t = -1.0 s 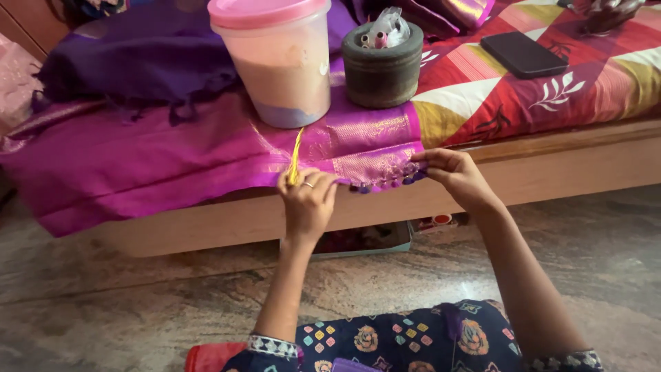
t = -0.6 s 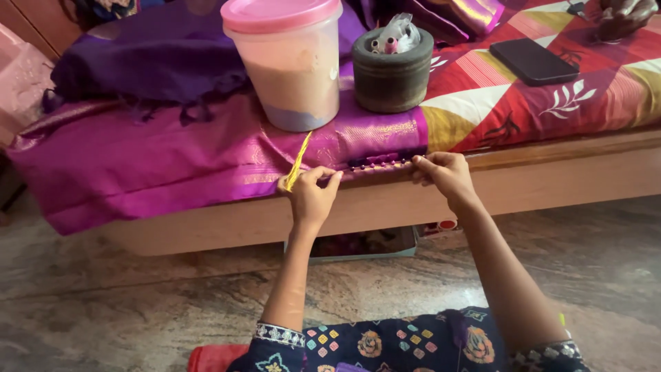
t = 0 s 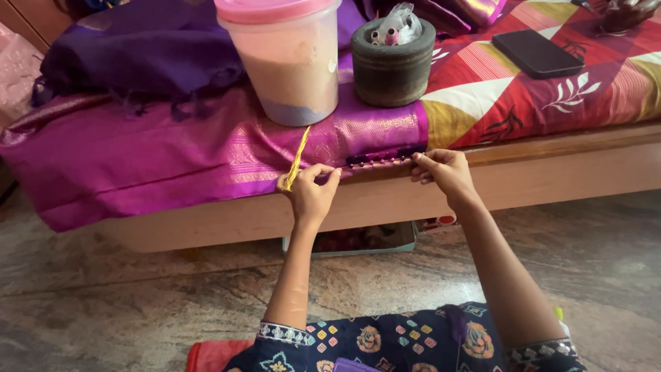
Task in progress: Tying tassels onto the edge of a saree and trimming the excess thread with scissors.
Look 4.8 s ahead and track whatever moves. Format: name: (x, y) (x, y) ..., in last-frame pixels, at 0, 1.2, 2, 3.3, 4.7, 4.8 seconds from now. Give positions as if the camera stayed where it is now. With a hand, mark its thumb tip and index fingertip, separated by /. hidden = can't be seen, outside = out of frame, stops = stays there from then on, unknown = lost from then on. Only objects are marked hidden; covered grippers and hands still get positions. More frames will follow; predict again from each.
left hand: (339, 168)/(333, 174) (341, 170)/(338, 170) (351, 184)/(351, 181) (367, 180)/(375, 187) (371, 184)/(383, 181) (371, 185)/(382, 181)
right hand: (418, 154)/(416, 163) (421, 154)/(418, 162) (414, 169)/(424, 163) (388, 186)/(392, 180) (435, 170)/(435, 170) (435, 172)/(434, 171)

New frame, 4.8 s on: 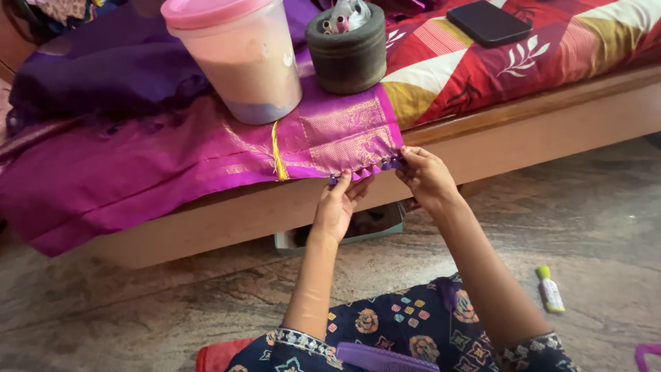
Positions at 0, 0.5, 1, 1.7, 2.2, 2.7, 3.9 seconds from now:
lavender plastic comb: (388, 360) (388, 360) outside (391, 355) stops
left hand: (346, 172)/(357, 167) (391, 320)/(389, 299) outside outside unknown
right hand: (408, 150)/(407, 150) (427, 296)/(423, 299) (472, 356)/(464, 354) (465, 345)/(453, 331) (447, 340)/(435, 328) (448, 337)/(439, 324) outside

